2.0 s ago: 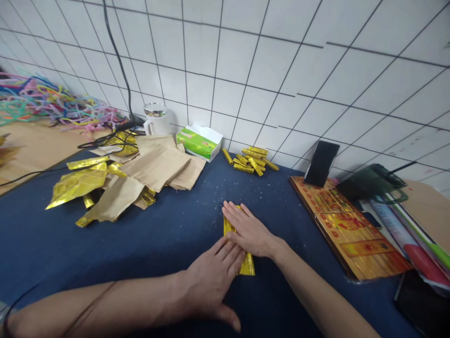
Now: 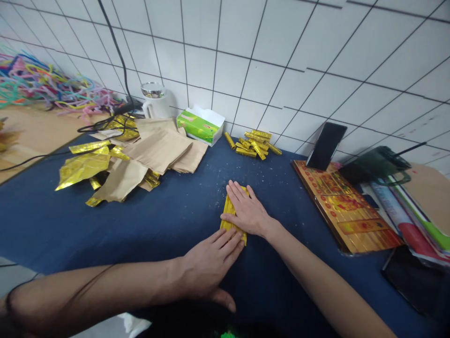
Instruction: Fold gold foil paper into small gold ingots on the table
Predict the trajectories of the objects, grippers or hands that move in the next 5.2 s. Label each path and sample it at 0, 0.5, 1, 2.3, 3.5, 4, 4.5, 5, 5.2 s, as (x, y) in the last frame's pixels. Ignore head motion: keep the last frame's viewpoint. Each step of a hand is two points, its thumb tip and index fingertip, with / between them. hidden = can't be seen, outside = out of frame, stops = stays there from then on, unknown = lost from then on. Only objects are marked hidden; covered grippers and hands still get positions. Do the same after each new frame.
left hand: (240, 312)/(247, 244) (237, 312)/(245, 244) (238, 307)/(242, 240) (236, 308)/(241, 244) (232, 274)/(238, 242) (233, 282)/(240, 242) (232, 281)/(241, 244) (235, 265)/(240, 249) (233, 253)/(241, 242)

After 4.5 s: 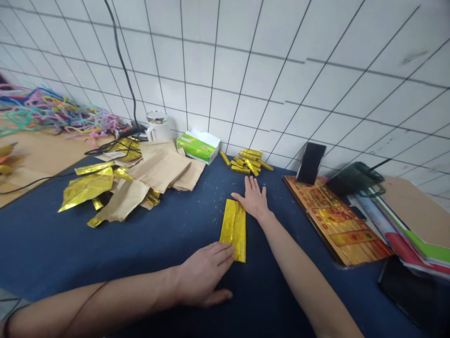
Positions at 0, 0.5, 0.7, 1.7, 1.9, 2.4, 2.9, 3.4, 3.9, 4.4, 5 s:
gold foil paper sheet: (234, 230) (234, 231) (235, 228) (234, 226) (235, 223) (236, 219) (236, 219) (236, 219) (235, 219) (235, 220) (243, 228)
left hand: (232, 300)/(239, 260) (234, 282)/(238, 265) (232, 269)/(239, 258) (216, 240)/(229, 242) (221, 243)/(228, 245) (225, 233)/(230, 231) (223, 230)/(236, 217) (225, 232)/(235, 230) (225, 238)/(232, 235) (225, 272)/(234, 239) (229, 267)/(232, 228)
right hand: (235, 191)/(247, 177) (239, 237)/(230, 223) (239, 246)/(234, 219) (247, 250)/(238, 247) (246, 246)/(239, 245) (246, 235)/(242, 228) (247, 235)/(242, 225) (245, 234)/(240, 236) (246, 236)/(241, 237) (246, 242)/(244, 234) (232, 267)/(230, 247)

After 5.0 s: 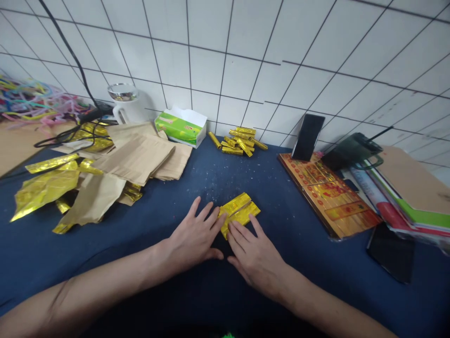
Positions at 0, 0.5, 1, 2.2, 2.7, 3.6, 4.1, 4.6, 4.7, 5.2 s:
gold foil paper sheet: (238, 214) (238, 215) (236, 216) (236, 232) (233, 243) (233, 243) (230, 230) (231, 230) (231, 230) (221, 228)
left hand: (225, 256)/(226, 215) (227, 269)/(228, 220) (225, 275)/(229, 220) (217, 269)/(223, 228) (217, 255)/(215, 232) (211, 240)/(210, 242) (214, 238)/(217, 221) (216, 241)/(217, 227) (216, 238)/(216, 225) (207, 233)/(217, 217)
right hand: (228, 256)/(225, 235) (234, 271)/(229, 252) (223, 240)/(219, 216) (236, 220)/(224, 211) (236, 222)/(229, 220) (236, 222)/(229, 220) (239, 216)/(230, 214) (254, 231)/(232, 211) (253, 231)/(232, 209) (239, 231)/(227, 225)

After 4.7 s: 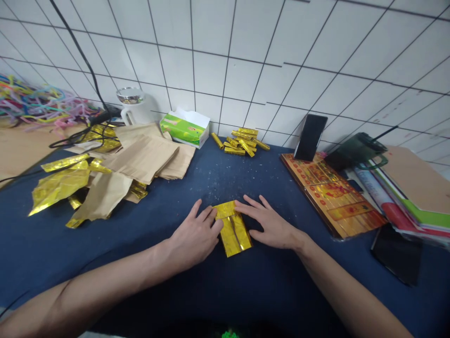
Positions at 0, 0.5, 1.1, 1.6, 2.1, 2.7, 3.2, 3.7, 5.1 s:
gold foil paper sheet: (232, 228) (223, 225) (228, 220) (226, 219) (226, 211) (225, 212) (226, 212) stops
left hand: (218, 235)/(218, 223) (209, 230)/(219, 215) (214, 236)/(217, 224) (216, 237)/(218, 229) (215, 223)/(217, 219) (216, 219)/(217, 218) (219, 225)/(216, 220) (219, 222)/(217, 220) (229, 257)/(235, 223)
right hand: (254, 230)/(234, 208) (240, 229)/(229, 223) (248, 231)/(236, 227) (242, 230)/(237, 230) (239, 221)/(240, 226) (239, 218)/(239, 222) (240, 218)/(239, 222) (240, 218)/(237, 222) (239, 220)/(238, 207)

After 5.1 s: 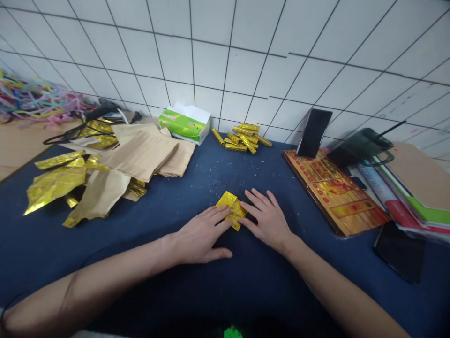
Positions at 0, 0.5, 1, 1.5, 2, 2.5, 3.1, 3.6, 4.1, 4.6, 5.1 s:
left hand: (231, 256)/(237, 222) (232, 260)/(240, 221) (232, 266)/(240, 219) (229, 271)/(235, 224) (231, 276)/(241, 227) (232, 283)/(240, 229) (230, 284)/(239, 228) (231, 287)/(240, 229) (226, 279)/(236, 226) (217, 275)/(223, 214) (229, 270)/(235, 221)
right hand: (241, 218)/(240, 205) (244, 211)/(240, 203) (230, 236)/(229, 203) (230, 234)/(228, 201) (228, 244)/(231, 201) (230, 243)/(231, 201) (240, 223)/(241, 192) (226, 231)/(222, 198) unknown

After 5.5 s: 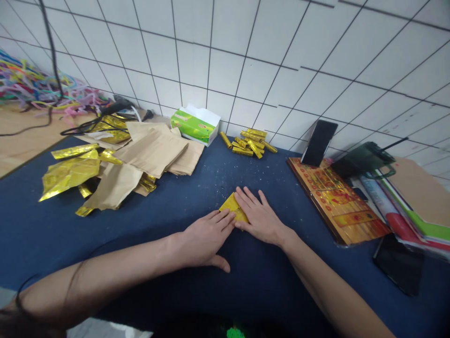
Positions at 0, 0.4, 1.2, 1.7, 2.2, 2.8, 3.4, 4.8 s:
left hand: (231, 275)/(238, 223) (231, 275)/(238, 222) (233, 253)/(239, 221) (228, 228)/(233, 229) (231, 225)/(233, 227) (230, 228)/(230, 227) (228, 220)/(229, 223) (226, 219)/(227, 220)
right hand: (237, 222)/(235, 194) (228, 244)/(225, 203) (242, 228)/(237, 224) (249, 227)/(241, 229) (247, 230)/(238, 230) (247, 225)/(242, 229) (247, 223)/(243, 225) (248, 226)/(244, 230)

